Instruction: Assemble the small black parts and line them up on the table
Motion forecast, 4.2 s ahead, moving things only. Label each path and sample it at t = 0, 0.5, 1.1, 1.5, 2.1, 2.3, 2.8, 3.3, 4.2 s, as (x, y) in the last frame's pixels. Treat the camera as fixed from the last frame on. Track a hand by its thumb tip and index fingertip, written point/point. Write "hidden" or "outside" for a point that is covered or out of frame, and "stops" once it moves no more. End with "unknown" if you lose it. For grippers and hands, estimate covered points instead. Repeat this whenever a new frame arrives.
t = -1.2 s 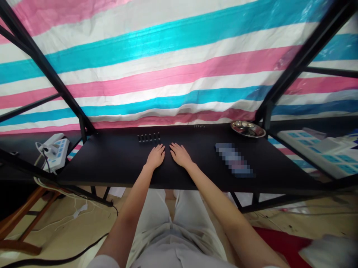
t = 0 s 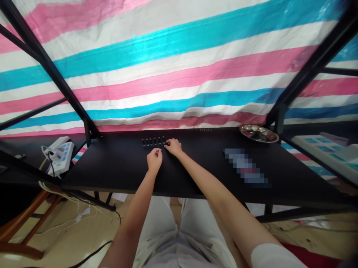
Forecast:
small black-capped tube: (163, 141) (164, 139) (163, 145) (164, 148) (166, 148) (166, 148) (167, 148) (170, 149) (170, 153)
left hand: (160, 151)/(161, 151) (159, 149)/(160, 148) (158, 148)/(158, 147) (162, 149)/(161, 147) (164, 150)/(163, 148) (164, 150)/(163, 149) (163, 150)/(163, 149) (166, 151)/(165, 150) (170, 154)/(168, 152)
right hand: (165, 145)/(166, 143) (166, 142)/(166, 141) (166, 144)/(165, 144) (165, 143)/(166, 148) (168, 144)/(171, 147) (168, 144)/(171, 147) (168, 143)/(172, 146) (171, 145)/(174, 148) (171, 150)/(170, 151)

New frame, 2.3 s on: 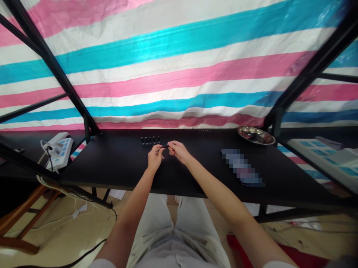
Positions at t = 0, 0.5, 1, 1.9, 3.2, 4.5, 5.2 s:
small black-capped tube: (165, 147) (166, 147) (169, 147) (169, 151) (186, 132) stops
left hand: (163, 148)/(162, 147) (162, 148)/(162, 147) (165, 149)/(164, 148) (169, 152)/(167, 151) (165, 152)/(167, 151) (165, 152)/(167, 152) (162, 147)/(159, 136)
right hand: (167, 142)/(170, 145) (167, 141)/(171, 145) (170, 143)/(173, 146) (170, 148)/(169, 149) (184, 133)/(186, 134) (187, 136)/(187, 134) (189, 139)/(187, 137)

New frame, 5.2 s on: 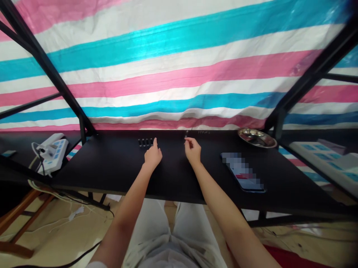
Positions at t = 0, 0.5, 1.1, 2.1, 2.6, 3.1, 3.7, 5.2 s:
small black-capped tube: (156, 141) (163, 140) (175, 147) (176, 147) (171, 145) (171, 151) (186, 139) (185, 137)
left hand: (160, 150)/(156, 139) (164, 142)/(164, 140) (178, 149)/(176, 145) (168, 145)/(168, 150) (172, 147)/(170, 148) (170, 151)/(174, 149) stops
right hand: (187, 142)/(185, 140) (183, 145)/(180, 144) (184, 143)/(182, 151) (185, 143)/(183, 152) (172, 149)/(171, 151) (171, 154)/(170, 155) (185, 141)/(186, 143) (185, 139)/(186, 139)

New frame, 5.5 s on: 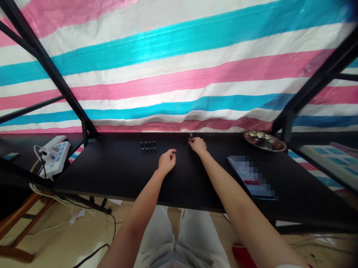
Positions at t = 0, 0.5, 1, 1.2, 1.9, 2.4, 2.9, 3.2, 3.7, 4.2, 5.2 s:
small black-capped tube: (154, 144) (154, 144) (155, 144) (155, 143) (176, 150) (176, 150) (179, 146) (173, 150) (174, 149) (176, 152) (188, 142)
left hand: (174, 155)/(176, 151) (168, 149)/(168, 142) (158, 149)/(154, 138) (156, 148)/(157, 143) (174, 149)/(174, 147) (174, 149)/(173, 148) (174, 149)/(173, 149) (174, 148)/(172, 149) (174, 150)/(174, 148) (176, 153)/(179, 149) (175, 155)/(178, 149)
right hand: (190, 142)/(190, 141) (192, 145)/(190, 142) (189, 147)/(186, 146) (189, 147)/(186, 145) (182, 147)/(181, 154) (183, 147)/(182, 154) (187, 144)/(184, 149) (177, 150)/(176, 152) (176, 154)/(173, 152) (177, 155)/(174, 154) (186, 143)/(186, 144)

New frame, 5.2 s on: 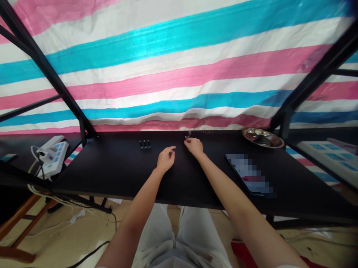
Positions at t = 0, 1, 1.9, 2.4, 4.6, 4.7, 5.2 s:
small black-capped tube: (149, 144) (149, 144) (149, 144) (149, 144) (176, 147) stops
left hand: (173, 153)/(176, 147) (180, 142)/(183, 138) (186, 142)/(185, 141) (187, 142)/(186, 140) (179, 150)/(176, 146) (180, 151)/(178, 148) (175, 147)/(173, 147)

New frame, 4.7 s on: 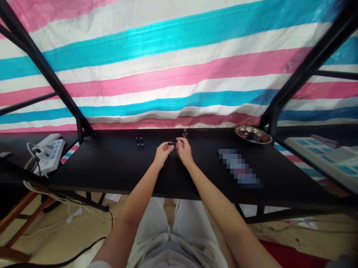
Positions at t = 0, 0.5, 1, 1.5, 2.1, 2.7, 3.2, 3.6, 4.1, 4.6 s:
small black-capped tube: (172, 144) (170, 143) (176, 144) (185, 140) stops
left hand: (174, 146)/(173, 143) (169, 143)/(168, 143) (167, 142)/(164, 144) (168, 143)/(165, 144) (170, 144)/(167, 146) (174, 147)/(171, 147) (182, 142)/(181, 141) (183, 141)/(182, 141) (170, 134)/(171, 133) (143, 140)/(145, 137)
right hand: (178, 140)/(177, 140) (177, 142)/(175, 142) (177, 147)/(177, 147) (184, 142)/(185, 143) (184, 141)/(185, 142) (184, 142)/(186, 141) (190, 140)/(191, 138) (190, 141)/(189, 139) (192, 139)/(190, 139) (187, 139)/(185, 136)

